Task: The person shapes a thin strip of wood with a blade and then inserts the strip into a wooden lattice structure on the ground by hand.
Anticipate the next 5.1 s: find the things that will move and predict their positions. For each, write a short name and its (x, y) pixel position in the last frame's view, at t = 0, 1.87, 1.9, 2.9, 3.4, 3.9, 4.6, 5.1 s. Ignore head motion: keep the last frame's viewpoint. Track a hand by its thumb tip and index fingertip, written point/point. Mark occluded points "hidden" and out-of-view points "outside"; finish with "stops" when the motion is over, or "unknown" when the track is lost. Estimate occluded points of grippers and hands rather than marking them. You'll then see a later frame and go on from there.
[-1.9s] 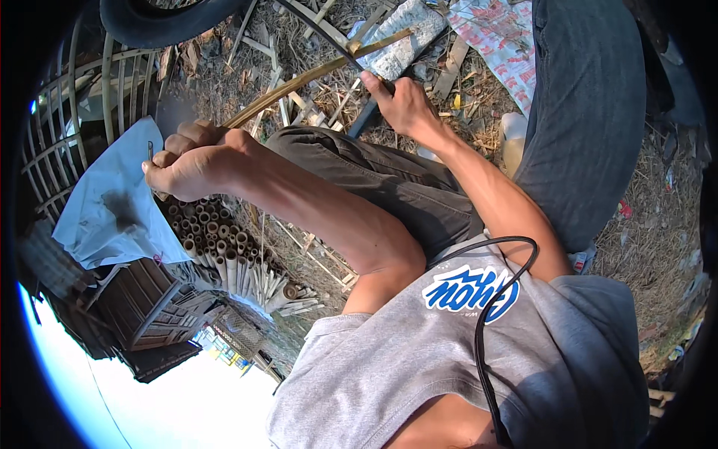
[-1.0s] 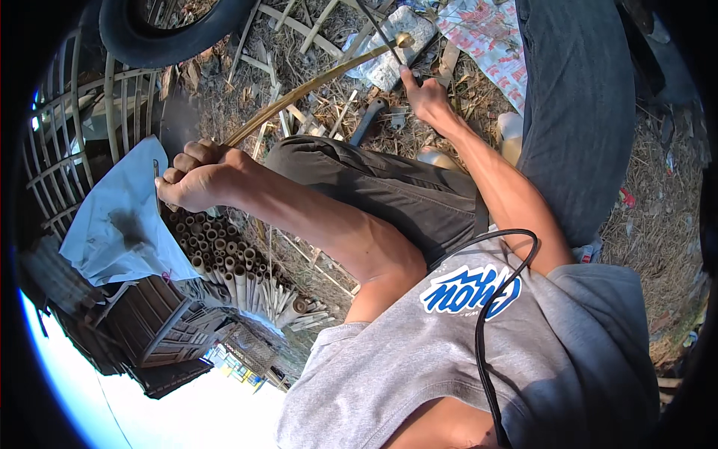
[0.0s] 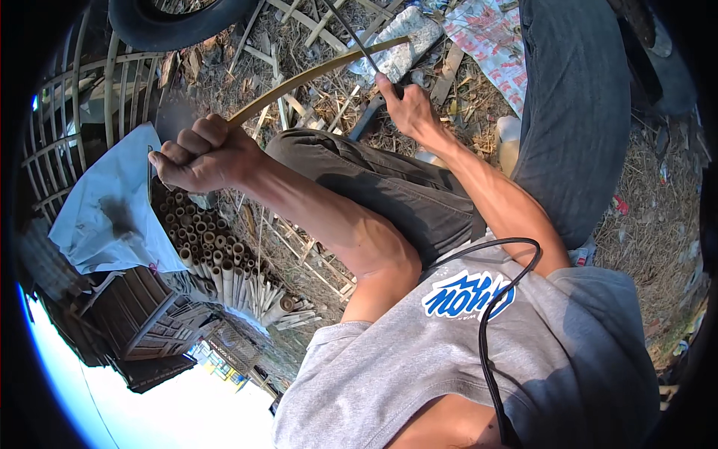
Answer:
thin bamboo strip: (286, 88) (290, 102) (290, 102) (272, 92) (269, 76) (272, 81) (279, 86) (273, 78)
machete with black handle: (362, 51) (339, 47) (354, 45) (361, 57) (363, 47) (342, 48) (335, 55) (336, 45)
left hand: (149, 159)/(187, 165) (273, 66)/(297, 88) (276, 67)/(299, 89) (266, 63)/(301, 68) (282, 49)/(282, 59) (294, 58)/(281, 67) (266, 67)/(284, 66) (277, 52)/(291, 59)
right hand: (373, 82)/(395, 119) (379, 76)/(402, 107) (380, 76)/(405, 107) (370, 67)/(396, 109) (372, 61)/(396, 98) (365, 70)/(395, 102) (353, 77)/(387, 106) (358, 79)/(384, 97)

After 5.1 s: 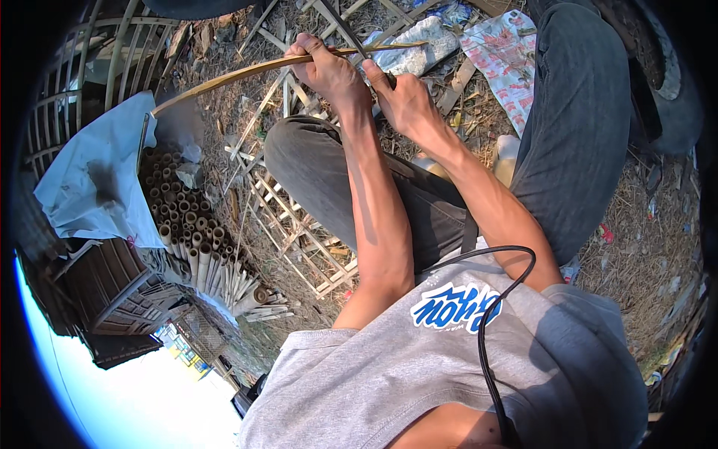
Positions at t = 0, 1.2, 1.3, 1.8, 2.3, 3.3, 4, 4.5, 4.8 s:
thin bamboo strip: (289, 61) (300, 67) (291, 71) (279, 93) (279, 106) (218, 22) (331, 47) (287, 85) (307, 73)
machete with black handle: (355, 40) (400, 43) (358, 44) (363, 51) (366, 51) (417, 60) (419, 60) (419, 63) (424, 67)
left hand: (299, 36)/(311, 45) (284, 33)/(316, 57) (266, 46)/(305, 62) (266, 72)/(294, 75) (267, 81)/(292, 89) outside/(243, 17) outside/(333, 7) (368, 5)/(356, 16) (404, 38)/(386, 41)
right hand: (371, 76)/(391, 98) (410, 62)/(423, 107) (377, 71)/(397, 108) (380, 80)/(401, 109) (382, 85)/(403, 108) (422, 73)/(424, 85) (429, 76)/(429, 87) (469, 64)/(426, 86) (465, 71)/(424, 88)

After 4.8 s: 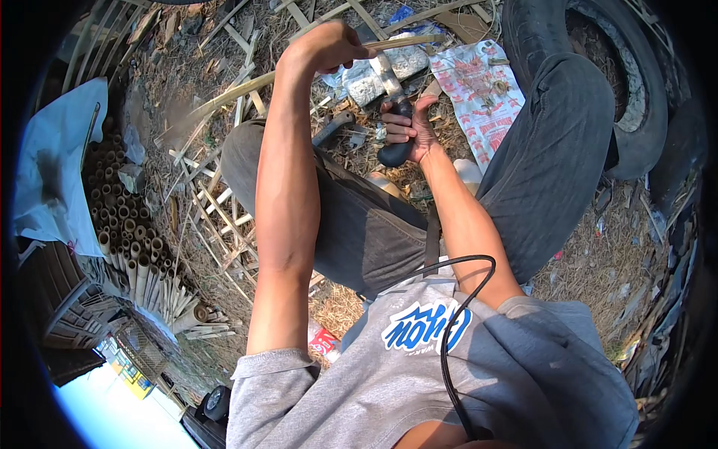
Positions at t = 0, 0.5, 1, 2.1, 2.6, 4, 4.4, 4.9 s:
thin bamboo strip: (269, 79) (308, 90) (242, 99) (257, 86) (263, 80) (272, 87) (272, 92) (262, 85)
machete with black handle: (392, 86) (396, 105) (406, 68) (375, 70) (370, 66) (368, 74) (371, 71) (376, 80)
left hand: (378, 55)/(357, 55) (409, 99)/(380, 87) (345, 64)/(335, 73) (333, 78)/(325, 85) (358, 54)/(337, 74) (370, 41)/(363, 70) (369, 43)/(361, 69) (360, 45)/(342, 62)
right hand: (433, 95)/(387, 108) (424, 94)/(386, 111) (412, 85)/(400, 120) (380, 92)/(384, 120) (368, 113)/(380, 116) (375, 117)/(380, 120) (374, 113)/(381, 115) (370, 110)/(372, 115)

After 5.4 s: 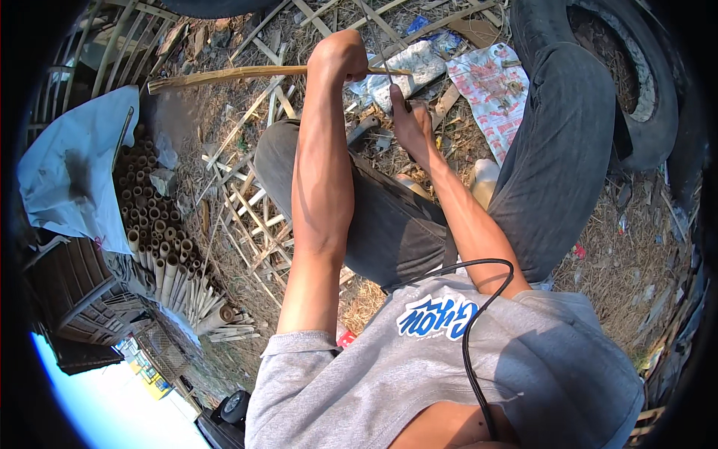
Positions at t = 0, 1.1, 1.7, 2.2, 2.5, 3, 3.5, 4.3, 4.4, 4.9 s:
thin bamboo strip: (283, 71) (300, 37) (336, 20) (311, 51) (313, 58) (309, 62) (306, 72) (305, 75) (306, 72) (254, 89)
machete with black handle: (388, 73) (400, 65) (394, 68) (398, 73) (383, 75) (390, 78) (392, 86) (409, 86) (383, 77) (408, 76)
left hand: (350, 79)/(347, 75) outside outside (192, 30)/(214, 48) (192, 36)/(213, 51) (187, 47)/(213, 51) (179, 67)/(203, 80) (167, 78)/(211, 93) (166, 79)/(207, 91) (101, 188)/(153, 197)
right hand: (388, 88)/(398, 125) (406, 84)/(415, 122) (400, 91)/(402, 134) (400, 95)/(414, 137) (392, 94)/(402, 135) (392, 92)/(400, 134) (391, 104)/(403, 139) (413, 103)/(410, 141) (394, 108)/(403, 139) (408, 117)/(430, 132)

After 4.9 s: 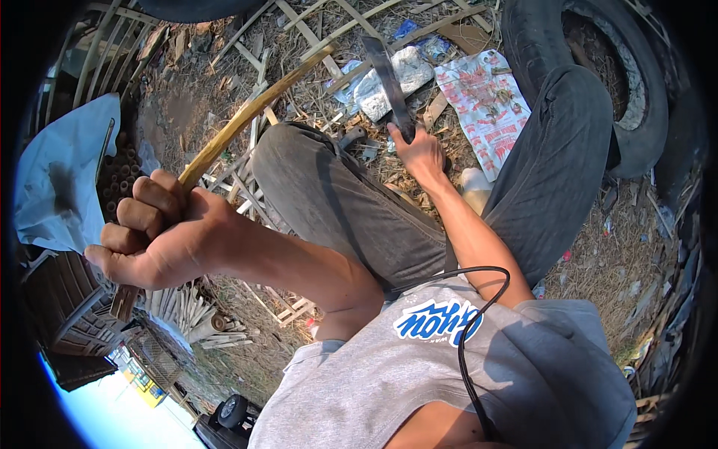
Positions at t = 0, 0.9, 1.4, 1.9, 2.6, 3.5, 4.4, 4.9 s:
thin bamboo strip: (236, 123) (297, 24) (297, 39) (373, 40) (415, 65) (401, 41) (379, 28) outside
machete with black handle: (393, 90) (362, 167) stops
wide-spaced bamboo lattice: (359, 20) (359, 20) (344, 22) (352, 59) (360, 53) (361, 48) (338, 42) (362, 21)
left hand: (87, 251)/(142, 252) (402, 54)/(396, 46) (420, 91)/(412, 85) (419, 95)/(416, 88) (418, 64)/(406, 31) (412, 51)/(392, 42) (396, 41)/(383, 46) (433, 15)/(412, 14)
right hand: (391, 129)/(413, 142) (413, 50)/(415, 50) (358, 39)/(379, 47) (415, 94)/(418, 90) (440, 95)/(431, 106) (450, 91)/(439, 100) (421, 83)/(420, 91) (461, 67)/(459, 76)

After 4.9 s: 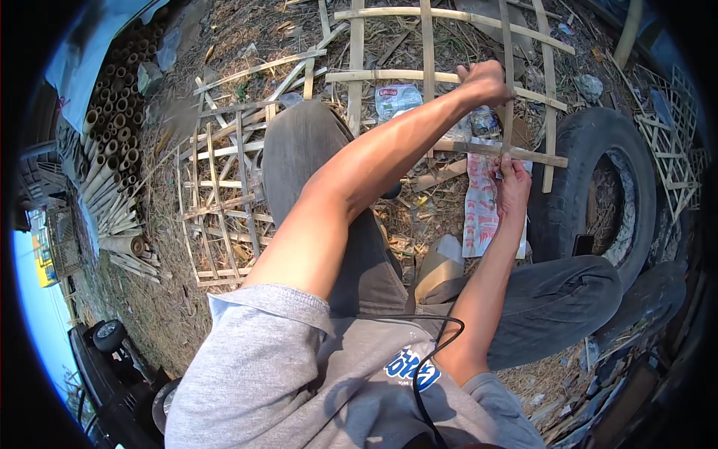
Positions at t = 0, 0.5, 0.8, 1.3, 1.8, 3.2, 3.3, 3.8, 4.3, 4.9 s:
thin bamboo strip: (508, 62) (398, 60) (400, 93) (412, 83) stops
machete with black handle: (393, 191) (393, 191) (393, 191) (393, 191) (347, 190) (307, 200) (316, 198) (319, 166) stops
hammer with teal and black handle: hidden (349, 155) (349, 155) (349, 155) (349, 155) (476, 191) (493, 197) (466, 210) (433, 235) (425, 237)
wide-spaced bamboo lattice: (449, 62) (379, 56) (371, 88) (370, 94) (368, 90) (357, 96) (357, 96) (363, 86) (365, 70) (371, 71)
left hand: (506, 96)/(489, 83) (406, 81)/(394, 78) (415, 64)/(406, 49) (345, 132)/(353, 111) (371, 139)/(373, 130) (303, 250)/(304, 249) (309, 255)/(307, 253) (385, 145)/(371, 124) (421, 113)/(401, 111) (442, 99)/(419, 102)
right hand: (499, 151)/(492, 157) (403, 128)/(401, 136) (402, 130)/(400, 140) (365, 160)/(374, 157) (356, 184)/(370, 169) (533, 201)/(540, 183) (546, 206)/(553, 190) (522, 235)/(536, 223) (470, 284)/(480, 281) (450, 280)/(459, 274)

